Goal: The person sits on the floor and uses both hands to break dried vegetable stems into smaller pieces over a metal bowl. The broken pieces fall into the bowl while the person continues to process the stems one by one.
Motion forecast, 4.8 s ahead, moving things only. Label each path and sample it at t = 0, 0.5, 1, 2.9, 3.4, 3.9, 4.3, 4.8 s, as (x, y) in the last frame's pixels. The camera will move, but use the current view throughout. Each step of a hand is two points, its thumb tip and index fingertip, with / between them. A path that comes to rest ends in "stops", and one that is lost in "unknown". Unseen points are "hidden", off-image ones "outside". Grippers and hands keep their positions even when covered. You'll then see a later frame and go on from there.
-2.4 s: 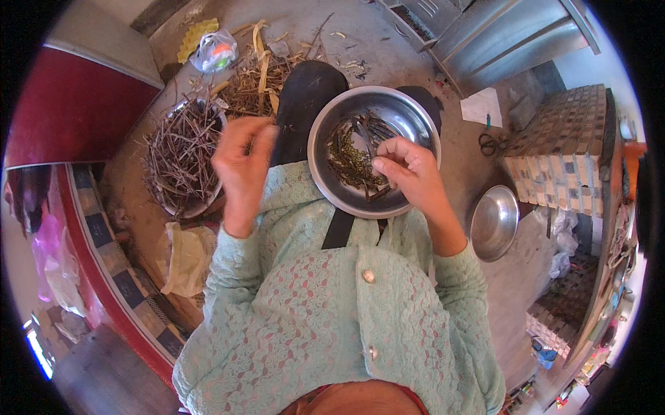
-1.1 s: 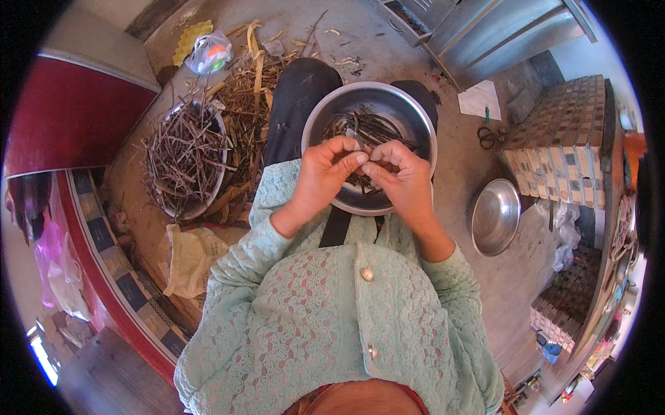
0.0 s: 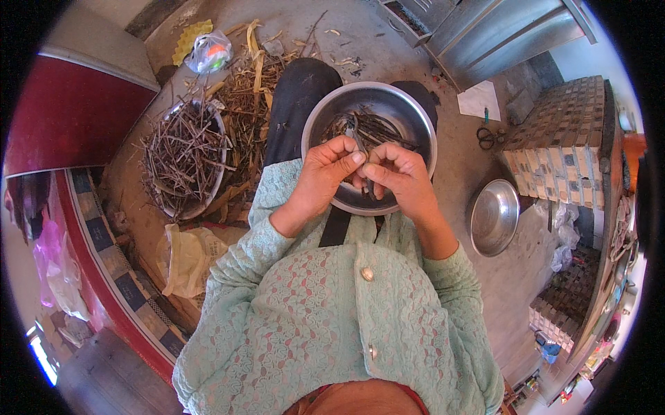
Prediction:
left hand: (359, 154)/(361, 157) (355, 147)/(359, 152) (349, 140)/(353, 145) (358, 160)/(360, 153) (349, 156)/(348, 152) (357, 159)/(358, 155) (349, 157)/(349, 153) (347, 149)/(362, 137)
right hand: (366, 168)/(371, 170) (370, 156)/(371, 163) (384, 149)/(383, 152) (373, 156)/(383, 152) (372, 160)/(382, 155) (369, 161)/(376, 157) (372, 170)/(380, 166) (372, 164)/(377, 161)

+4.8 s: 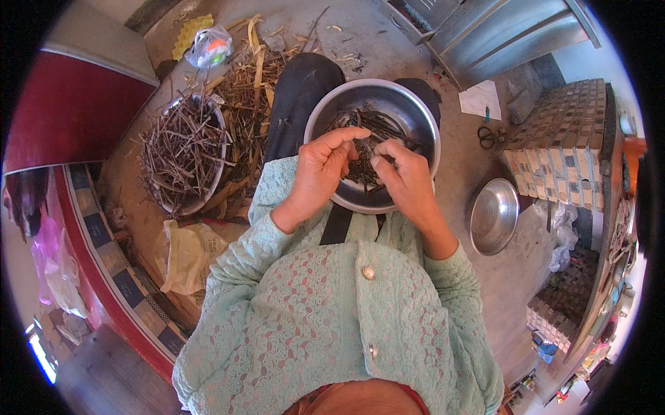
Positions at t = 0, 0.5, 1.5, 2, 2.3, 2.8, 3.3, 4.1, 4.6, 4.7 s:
dark dried bean pod: (374, 154) (367, 152) (370, 152) (372, 153) (373, 153) (370, 158) (376, 150) (343, 126) hidden hidden
left hand: (350, 146)/(365, 134) (364, 155)/(364, 140) (367, 160)/(368, 137) (369, 156)/(365, 144) (371, 157)/(371, 149) (358, 157)/(362, 154) (365, 152)/(368, 143) (338, 137)/(336, 130) (230, 124)/(216, 107) (251, 120)/(246, 111)
right hand: (375, 162)/(380, 158) (374, 163)/(380, 159) (383, 159)/(382, 160) (378, 160)/(380, 157) (381, 161)/(385, 158) (378, 164)/(382, 163) (387, 155)/(385, 155) (354, 128)/(350, 117) (365, 148)/(362, 142) (373, 144)/(365, 136)

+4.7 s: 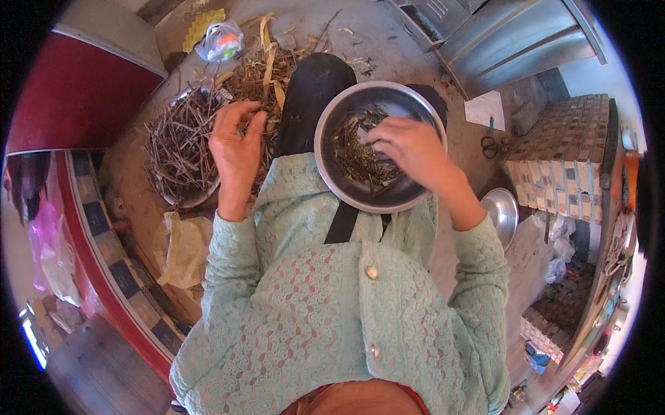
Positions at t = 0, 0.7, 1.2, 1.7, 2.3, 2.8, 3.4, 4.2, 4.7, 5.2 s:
dark dried bean pod: hidden (375, 144) (377, 148) (377, 153) (383, 165) (384, 161) (380, 166) (378, 164) (376, 150) (376, 153)
left hand: (263, 115)/(258, 106) (381, 150)/(378, 151) (382, 149)/(372, 155) (379, 152)/(372, 162) (383, 175)/(380, 176) (385, 168)/(384, 165) (385, 167)/(383, 168) (380, 159)/(377, 165) (372, 149)/(373, 149) (374, 149)/(371, 147)
right hand: (382, 147)/(375, 138) (383, 164)/(384, 159) (377, 161)/(388, 158) (379, 164)/(385, 158) (383, 166)/(388, 171) (389, 154)/(387, 166) (391, 154)/(387, 166) (387, 153)/(383, 163) (373, 164)/(383, 157) (376, 161)/(379, 161)

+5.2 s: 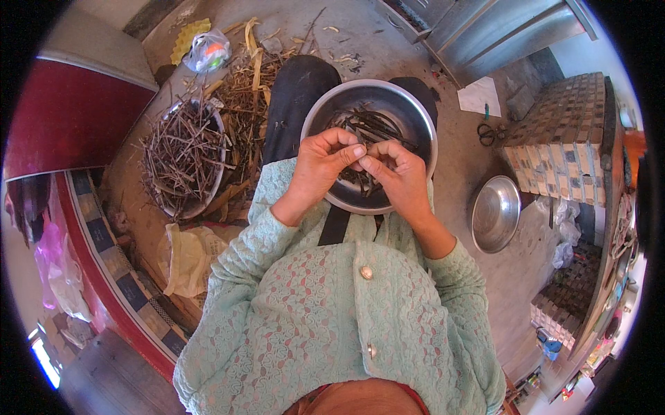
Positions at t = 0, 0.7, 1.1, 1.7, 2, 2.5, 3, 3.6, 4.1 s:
dark dried bean pod: (364, 151) (369, 166) (364, 164) (365, 158) (367, 153) (373, 143) stops
left hand: (360, 147)/(358, 146) (357, 145)/(361, 147) (366, 152)/(365, 153) (364, 145)/(366, 146) (365, 140)/(371, 143) (373, 144)/(374, 146) (368, 141)/(373, 147) (362, 148)/(370, 146) (364, 144)/(367, 141)
right hand: (364, 160)/(367, 159) (370, 155)/(368, 159) (367, 148)/(370, 151) (373, 142)/(373, 141) (375, 139)/(377, 140) (376, 139)/(380, 140) (380, 139)/(382, 140) (373, 142)/(378, 137) (382, 138)/(382, 137)

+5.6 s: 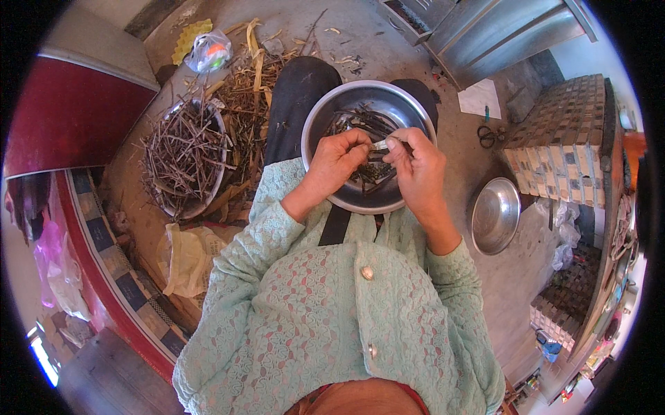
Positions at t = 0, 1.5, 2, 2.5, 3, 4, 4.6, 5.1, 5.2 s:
dark dried bean pod: (380, 145) (379, 147) (378, 146) (380, 134) (368, 128) (380, 143) (387, 132) (386, 139) (386, 140)
left hand: (365, 150)/(368, 152) (358, 154)/(367, 149) (362, 157)/(370, 149) (357, 141)/(365, 133) (339, 146)/(351, 137) (364, 157)/(373, 151) (369, 152)/(373, 156) stops
right hand: (392, 142)/(395, 141) (396, 145)/(400, 140) (397, 144)/(402, 139) (399, 133)/(406, 127) (391, 134)/(398, 122) (381, 143)/(391, 126) (378, 147)/(385, 119) (381, 156)/(373, 119) (381, 157)/(373, 121)

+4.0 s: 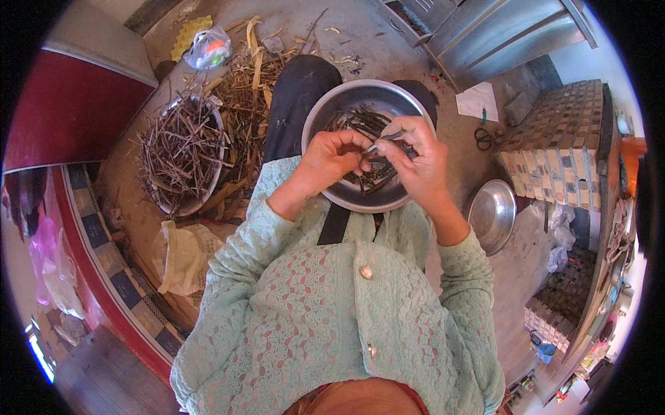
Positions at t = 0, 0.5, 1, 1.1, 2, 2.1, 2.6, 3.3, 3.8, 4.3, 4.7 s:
dark dried bean pod: (380, 142) (387, 132) (386, 139) (386, 140) (403, 122) (412, 119) (273, 116) hidden hidden hidden hidden
dark dried bean pod: hidden hidden hidden hidden hidden hidden hidden (372, 154) (371, 136) (371, 139) (372, 143)
left hand: (363, 157)/(373, 150) (369, 152)/(373, 156) (366, 150)/(372, 158) (365, 150)/(372, 159) (368, 158)/(370, 157) (370, 158)/(372, 148) (280, 107)/(295, 105) (287, 113)/(289, 105) (369, 150)/(372, 147) (372, 151)/(372, 150) (369, 151)/(366, 155)
right hand: (382, 143)/(392, 126) (378, 146)/(386, 118) (380, 155)/(374, 119) (381, 156)/(373, 120) (392, 137)/(386, 130) (402, 127)/(396, 125) (392, 170)/(391, 163) (383, 164)/(386, 157) (379, 165)/(383, 160) (373, 164)/(382, 160) (370, 167)/(385, 164)

